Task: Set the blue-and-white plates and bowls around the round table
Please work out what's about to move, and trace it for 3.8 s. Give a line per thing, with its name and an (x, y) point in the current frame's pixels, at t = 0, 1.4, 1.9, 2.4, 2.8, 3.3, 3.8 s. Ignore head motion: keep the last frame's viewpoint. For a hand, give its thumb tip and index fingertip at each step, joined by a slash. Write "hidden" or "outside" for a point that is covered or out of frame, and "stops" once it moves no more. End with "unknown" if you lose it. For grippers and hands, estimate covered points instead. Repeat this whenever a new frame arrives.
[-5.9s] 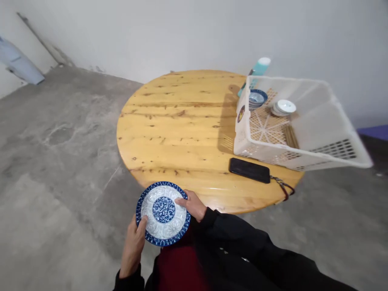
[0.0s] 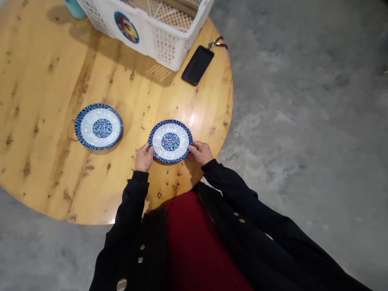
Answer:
right hand: (188, 147)/(187, 149) (225, 171)/(224, 172) (216, 177)/(216, 176) (218, 179)/(217, 178) (218, 179)/(216, 175) (196, 186)/(193, 183) (190, 201)/(188, 200)

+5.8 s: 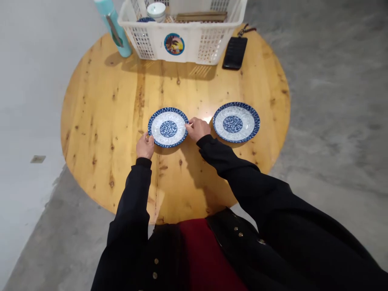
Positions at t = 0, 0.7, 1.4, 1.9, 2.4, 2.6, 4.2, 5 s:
blue-and-white patterned plate: (169, 128) (170, 154) (165, 173) (165, 172) (169, 171) (168, 172) (167, 177) (167, 177)
blue-and-white patterned plate: hidden (169, 124) (169, 124) (169, 124) (169, 124) (169, 124) (164, 126) (147, 123)
left hand: (152, 136)/(151, 134) (151, 158)/(149, 144) (150, 170)/(153, 159) unknown
right hand: (186, 125)/(188, 125) (188, 166)/(194, 168) (177, 188)/(183, 190) (176, 188)/(182, 190) (181, 186)/(184, 189) (182, 187)/(185, 191) (191, 190)/(194, 194) (189, 193)/(190, 196)

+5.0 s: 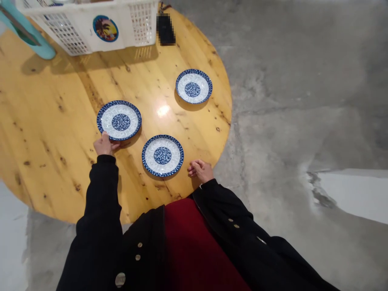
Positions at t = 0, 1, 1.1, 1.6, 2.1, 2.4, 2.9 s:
blue-and-white patterned plate: (119, 120) (119, 128) (120, 130) (124, 126) (122, 119) (125, 115) (111, 197)
left hand: (107, 132)/(112, 138) (111, 139)/(107, 135) (111, 138)/(106, 133) (113, 136)/(108, 130) (111, 130)/(104, 122) (107, 127)/(109, 121) (95, 208)/(92, 192)
right hand: (190, 161)/(192, 165) (182, 149)/(184, 147) (165, 135)/(166, 132) (146, 123)/(144, 122) (142, 120)/(141, 119) (145, 120)/(146, 119) (131, 196)/(143, 197)

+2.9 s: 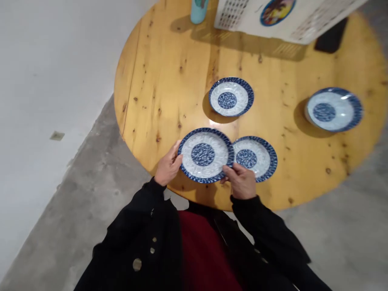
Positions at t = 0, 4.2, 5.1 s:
blue-and-white patterned plate: (206, 155) (163, 108) hidden
left hand: (183, 156)/(182, 141) (166, 102)/(176, 102) unknown
right hand: (221, 166)/(229, 176) (167, 134)/(165, 137) (168, 141)/(167, 145)

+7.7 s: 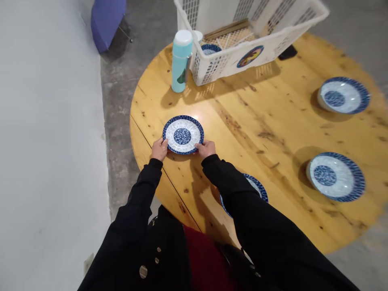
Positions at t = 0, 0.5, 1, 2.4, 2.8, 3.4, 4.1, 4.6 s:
blue-and-white patterned plate: (183, 135) (175, 126) (180, 124) (176, 127) (176, 127) (181, 123) stops
left hand: (168, 139)/(167, 146) (161, 131)/(158, 138) (163, 127)/(159, 134) (165, 133)/(162, 136) (165, 132)/(163, 134) (168, 127)/(166, 128) (156, 147)/(156, 143) (213, 224)/(212, 214)
right hand: (194, 145)/(195, 145) (187, 137)/(186, 138) (177, 155)/(175, 151) (184, 196)/(184, 194) (185, 198)/(185, 195) (195, 199)/(191, 194) (206, 223)/(204, 217) outside/(266, 275)

